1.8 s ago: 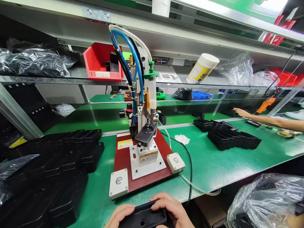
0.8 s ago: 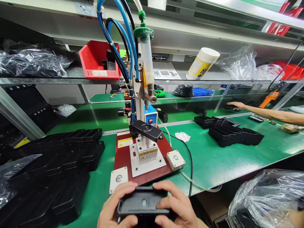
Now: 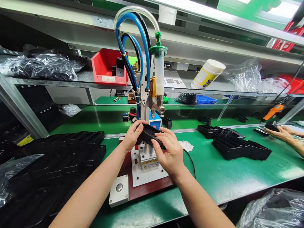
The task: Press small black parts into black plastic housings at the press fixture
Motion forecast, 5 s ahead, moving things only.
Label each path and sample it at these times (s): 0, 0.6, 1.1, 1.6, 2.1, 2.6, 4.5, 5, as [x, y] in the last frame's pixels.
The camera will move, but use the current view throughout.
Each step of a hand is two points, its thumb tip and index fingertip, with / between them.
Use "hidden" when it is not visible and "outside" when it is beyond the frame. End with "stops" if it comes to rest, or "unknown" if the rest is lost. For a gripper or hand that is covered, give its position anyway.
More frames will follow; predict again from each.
black plastic housing: [152, 136] [151, 135] [151, 133] [151, 134] [153, 136] [149, 166] hidden hidden
left hand: [143, 125]/[147, 125] [142, 126]/[147, 125] [143, 125]/[148, 124] [143, 126]/[147, 125] [143, 124]/[148, 124] [134, 157]/[139, 146] unknown
right hand: [156, 140]/[154, 141] [160, 137]/[154, 142] [158, 136]/[154, 141] [160, 135]/[155, 142] [160, 137]/[161, 128] [165, 156]/[158, 149] [208, 166]/[205, 163] [210, 174]/[210, 175]

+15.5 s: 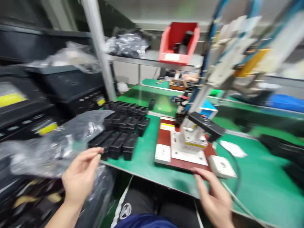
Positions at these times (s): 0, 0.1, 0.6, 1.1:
small black ring: [101, 151] [147, 160] hidden hidden
left hand: [103, 156]/[100, 155] [138, 163]/[141, 163] [185, 162]/[191, 157] [171, 160]/[175, 158]
right hand: [198, 179]/[195, 171] [188, 188]/[187, 171] [216, 167]/[209, 160] [217, 127]/[213, 127]

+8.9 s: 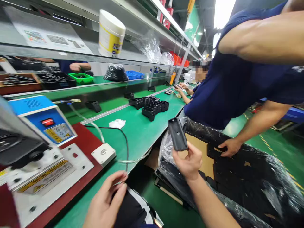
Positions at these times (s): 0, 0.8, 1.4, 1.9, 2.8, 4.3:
black plastic housing: [177, 134] outside outside outside outside outside
left hand: [122, 183]/[122, 173] outside/[1, 227] outside outside outside unknown
right hand: [177, 146]/[188, 141] outside outside [1, 131]/[18, 136] [9, 119]/[19, 137] [30, 140]/[1, 156]

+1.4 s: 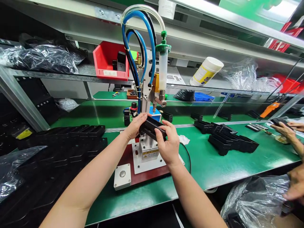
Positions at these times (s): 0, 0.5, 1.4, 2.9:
black plastic housing: [153, 128] [151, 128] [152, 127] [155, 149]
left hand: [148, 115]/[151, 117] [143, 121]/[143, 121] [143, 123]/[146, 122] [135, 154]/[139, 137]
right hand: [158, 129]/[157, 129] [161, 126]/[160, 130] [162, 121]/[159, 130] [176, 137]/[163, 138]

